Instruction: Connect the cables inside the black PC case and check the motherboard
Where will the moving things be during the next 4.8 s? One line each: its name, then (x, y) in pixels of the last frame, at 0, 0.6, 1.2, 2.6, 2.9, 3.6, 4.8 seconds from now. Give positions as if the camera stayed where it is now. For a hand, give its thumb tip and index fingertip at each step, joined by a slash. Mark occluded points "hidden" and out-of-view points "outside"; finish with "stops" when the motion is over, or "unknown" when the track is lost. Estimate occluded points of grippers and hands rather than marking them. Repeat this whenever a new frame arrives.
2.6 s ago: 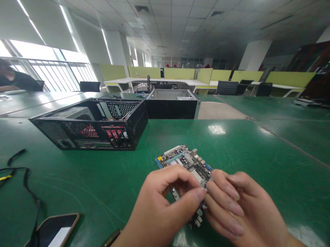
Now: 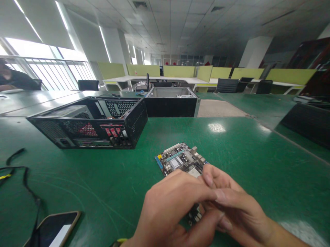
left hand: (213, 210)/(222, 201) (207, 199)/(202, 218) (196, 194)/(201, 213) unknown
right hand: (216, 196)/(213, 189) (209, 193)/(205, 186) (218, 180)/(214, 179) (240, 163)/(240, 181) (239, 164)/(238, 180) (239, 160)/(241, 173) (208, 184)/(208, 182)

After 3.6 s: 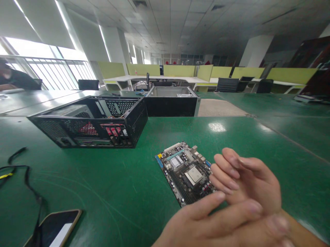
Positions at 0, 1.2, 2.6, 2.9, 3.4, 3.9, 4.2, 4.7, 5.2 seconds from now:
loose black motherboard: (188, 174) (188, 174) (188, 174) (191, 177) (188, 182) (193, 186) (194, 186) (197, 181) (196, 179)
left hand: (248, 242)/(280, 238) (220, 229)/(227, 190) (206, 205)/(201, 168) (169, 165)/(161, 152) (161, 159)/(158, 158) (174, 180)/(163, 192) (174, 178)/(163, 184) (176, 184)/(177, 163) (169, 171)/(166, 151)
right hand: (239, 159)/(241, 171) (208, 183)/(208, 181) (209, 157)/(212, 165) (214, 162)/(219, 164) (218, 159)/(216, 160) (209, 162)/(207, 152) (212, 157)/(221, 165) (210, 171)/(210, 165) (215, 193)/(219, 187)

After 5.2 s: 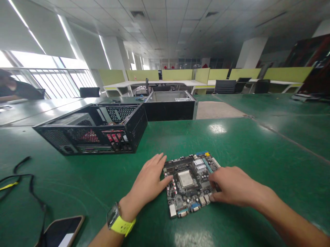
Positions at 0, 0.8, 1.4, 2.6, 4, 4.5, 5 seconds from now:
loose black motherboard: (193, 183) (231, 175) (295, 162) (295, 162) (295, 162) (259, 174) (219, 204)
black PC case with perforated panels: (95, 129) (104, 128) (188, 176) (190, 172) (81, 128) stops
bundle of multicolored power cables: hidden (125, 124) (194, 145) hidden (107, 124) stops
left hand: (169, 175)/(165, 156) (152, 136)/(144, 139) (184, 162)/(180, 160) (208, 173)/(202, 176) unknown

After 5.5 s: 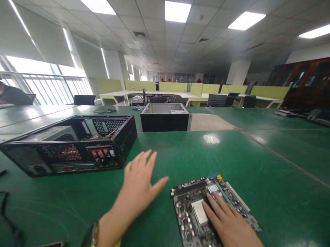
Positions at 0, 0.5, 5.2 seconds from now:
loose black motherboard: (209, 213) (238, 143) (241, 142)
black PC case with perforated panels: (75, 144) (77, 143) (98, 148)
left hand: (164, 176)/(156, 154) (124, 138)/(116, 140) unknown
right hand: (211, 235)/(200, 204) (237, 150)/(241, 146) (236, 149)/(236, 147)

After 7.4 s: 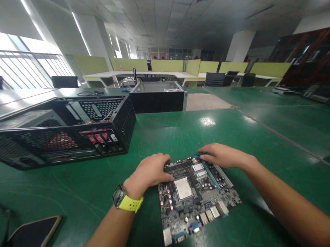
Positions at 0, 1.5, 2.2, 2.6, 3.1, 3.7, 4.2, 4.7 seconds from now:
loose black motherboard: (194, 194) (187, 196) (189, 194) (189, 195) (195, 189) (197, 190) (203, 167) (236, 124)
black PC case with perforated panels: (67, 130) (67, 130) (67, 130) (67, 130) (67, 130) (67, 130) (67, 130) (84, 120)
left hand: (172, 178)/(170, 164) (170, 159)/(169, 156) (157, 161)/(152, 164) (161, 161)/(159, 162) (164, 162)/(161, 163) (162, 171)/(157, 171) (164, 154)/(162, 152) (117, 123)/(109, 122)
right hand: (201, 157)/(197, 156) (199, 157)/(195, 153) (201, 165)/(201, 162) (201, 168)/(200, 169) (205, 160)/(206, 158) (205, 187)/(203, 173) (212, 159)/(212, 156) (239, 122)/(244, 124)

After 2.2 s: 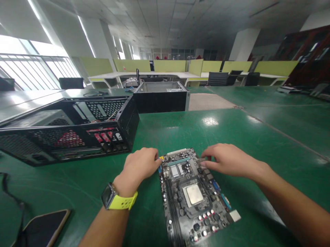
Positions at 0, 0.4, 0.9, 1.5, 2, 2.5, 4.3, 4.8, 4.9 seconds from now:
loose black motherboard: (192, 192) (192, 193) (198, 187) (200, 188) (206, 167) (239, 124) (248, 118) stops
black PC case with perforated panels: (71, 129) (71, 129) (71, 129) (71, 129) (71, 129) (91, 118) (178, 151) stops
bundle of multicolored power cables: (99, 117) (99, 117) (99, 117) (99, 117) (99, 117) (99, 117) (177, 136) (180, 134) (178, 134)
left hand: (160, 159)/(156, 162) (164, 160)/(162, 160) (167, 160)/(164, 162) (164, 170)/(160, 170) (167, 152)/(165, 151) (121, 122)/(114, 122) (165, 151)/(167, 148) unknown
right hand: (203, 164)/(204, 161) (203, 167)/(202, 168) (208, 159)/(208, 157) (207, 185)/(206, 172) (215, 158)/(215, 155) (243, 122)/(248, 124) (186, 144)/(183, 142) (192, 148)/(186, 141) (192, 147)/(185, 143)

